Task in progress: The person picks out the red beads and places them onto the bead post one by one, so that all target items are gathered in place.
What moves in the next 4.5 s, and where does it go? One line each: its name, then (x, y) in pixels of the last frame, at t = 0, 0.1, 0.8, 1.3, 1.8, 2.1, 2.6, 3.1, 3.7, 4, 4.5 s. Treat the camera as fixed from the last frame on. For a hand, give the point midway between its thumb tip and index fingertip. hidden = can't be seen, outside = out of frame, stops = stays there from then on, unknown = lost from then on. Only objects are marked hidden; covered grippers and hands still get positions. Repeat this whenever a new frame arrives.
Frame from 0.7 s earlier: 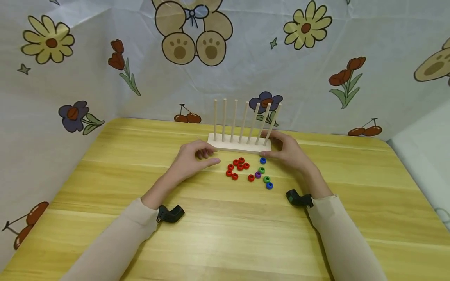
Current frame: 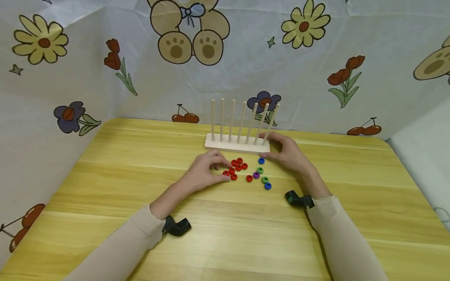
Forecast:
red bead: (226, 173) (226, 173) (223, 155) (223, 111) (223, 96) (223, 99) (222, 140) stops
left hand: (234, 174) (233, 173) (229, 156) (229, 111) (229, 96) (228, 98) (224, 96) (221, 109) (229, 148) (233, 160) (239, 173)

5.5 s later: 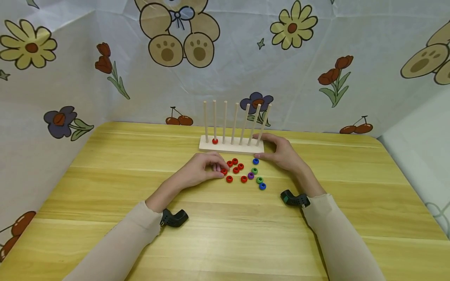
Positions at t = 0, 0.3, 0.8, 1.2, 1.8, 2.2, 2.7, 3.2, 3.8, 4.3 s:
red bead: (224, 172) (224, 171) (224, 149) (225, 115) (213, 99) (215, 138) stops
left hand: (229, 174) (229, 173) (230, 151) (229, 116) (220, 99) (219, 97) (226, 113) (221, 139) (227, 155) (236, 164)

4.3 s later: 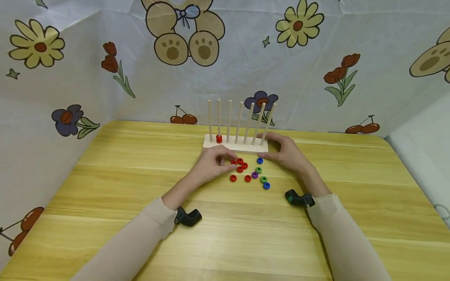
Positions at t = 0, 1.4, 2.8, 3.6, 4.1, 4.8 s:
red bead: (233, 162) (233, 153) (219, 100) (220, 134) stops
left hand: (239, 163) (239, 153) (226, 99) (231, 109) (230, 139) (239, 172)

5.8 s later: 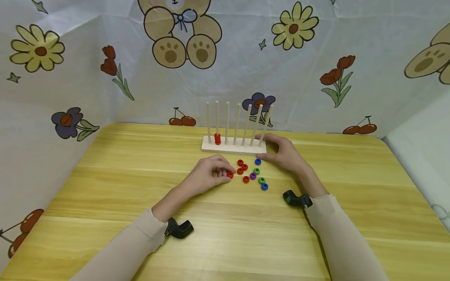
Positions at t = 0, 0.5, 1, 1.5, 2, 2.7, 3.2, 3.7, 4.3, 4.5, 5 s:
red bead: (230, 176) (230, 174) (230, 168) (221, 130) (217, 99) (217, 132) stops
left hand: (236, 177) (236, 176) (236, 170) (225, 130) (222, 98) (217, 99) (223, 119) (236, 144) (243, 159) (246, 162) (244, 163)

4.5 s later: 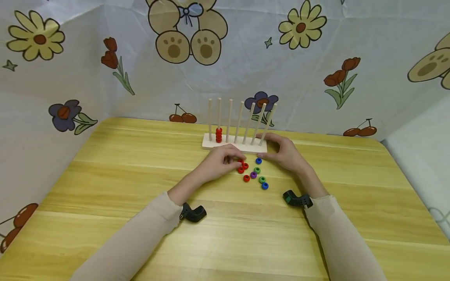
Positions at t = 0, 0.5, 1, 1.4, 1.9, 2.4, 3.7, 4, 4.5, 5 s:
red bead: (241, 162) (239, 162) (238, 157) (235, 138) (222, 100) (220, 102) (219, 127) stops
left hand: (247, 161) (245, 163) (244, 158) (241, 139) (227, 100) (225, 97) (236, 150) (242, 157) (246, 167) (242, 165)

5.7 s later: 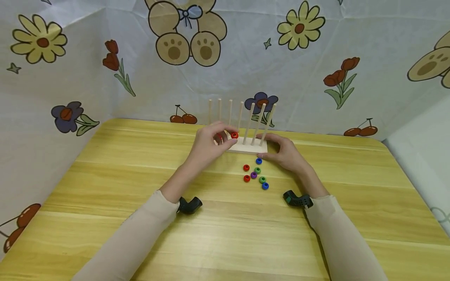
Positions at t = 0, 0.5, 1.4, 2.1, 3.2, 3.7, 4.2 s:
red bead: (234, 135) (232, 106) (221, 112) hidden (219, 124) stops
left hand: (241, 137) (238, 106) (224, 97) (238, 113) (255, 164) (257, 171) (254, 171)

